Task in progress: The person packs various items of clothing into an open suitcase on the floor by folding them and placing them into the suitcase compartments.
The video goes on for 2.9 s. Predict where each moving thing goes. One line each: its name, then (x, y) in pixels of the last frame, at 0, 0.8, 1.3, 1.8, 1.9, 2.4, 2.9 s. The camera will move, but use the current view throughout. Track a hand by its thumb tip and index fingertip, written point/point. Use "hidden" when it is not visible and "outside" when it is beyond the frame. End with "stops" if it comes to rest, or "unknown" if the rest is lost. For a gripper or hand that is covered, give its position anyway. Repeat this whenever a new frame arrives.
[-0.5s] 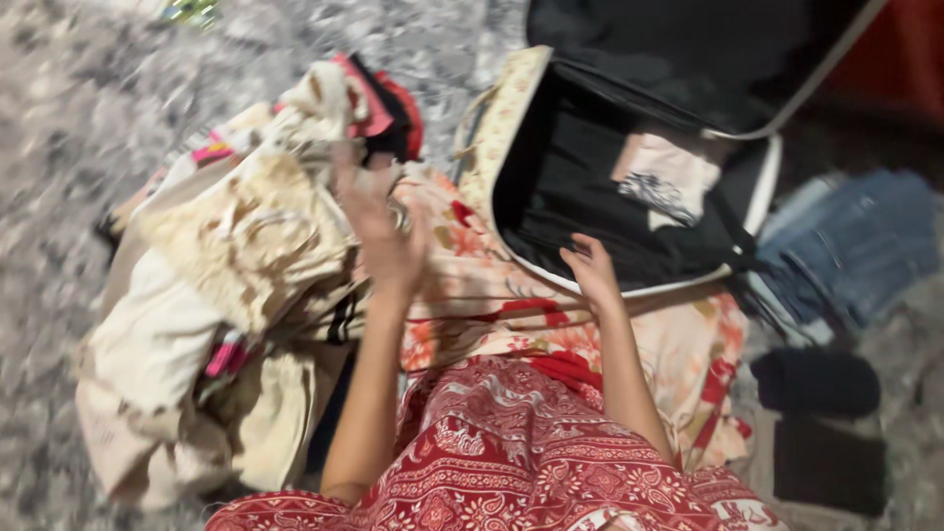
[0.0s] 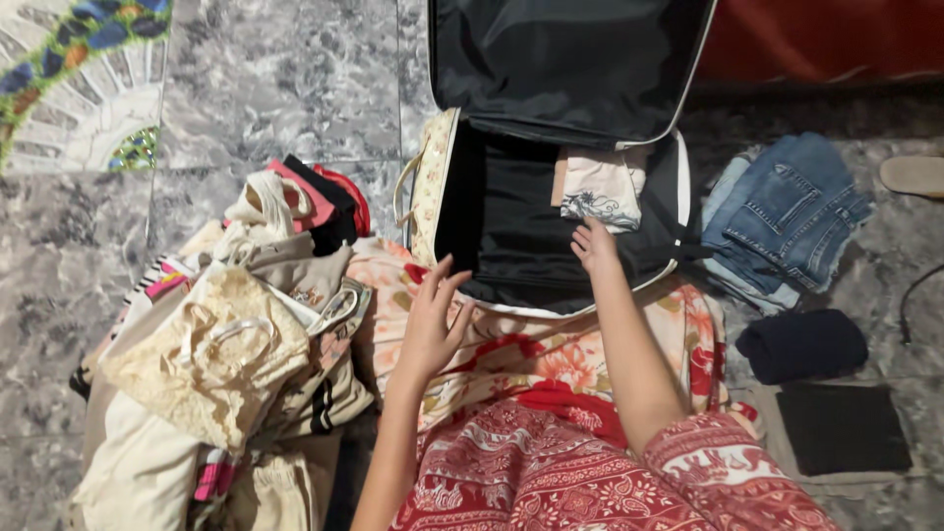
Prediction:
pale pink top with black print: (603, 189) (587, 203) (469, 268) (435, 275) (442, 275) (234, 292) (199, 403)
left hand: (471, 304)/(466, 272) (472, 305)/(467, 279) (466, 241)/(487, 227) (426, 252)/(446, 234) (417, 254)/(436, 235) (166, 329)/(173, 303) outside
right hand: (583, 209)/(580, 209) (598, 229)/(597, 221) (492, 335)/(501, 316) (523, 262)/(492, 243) (531, 254)/(492, 240) (516, 246)/(484, 245) (524, 237)/(501, 234)

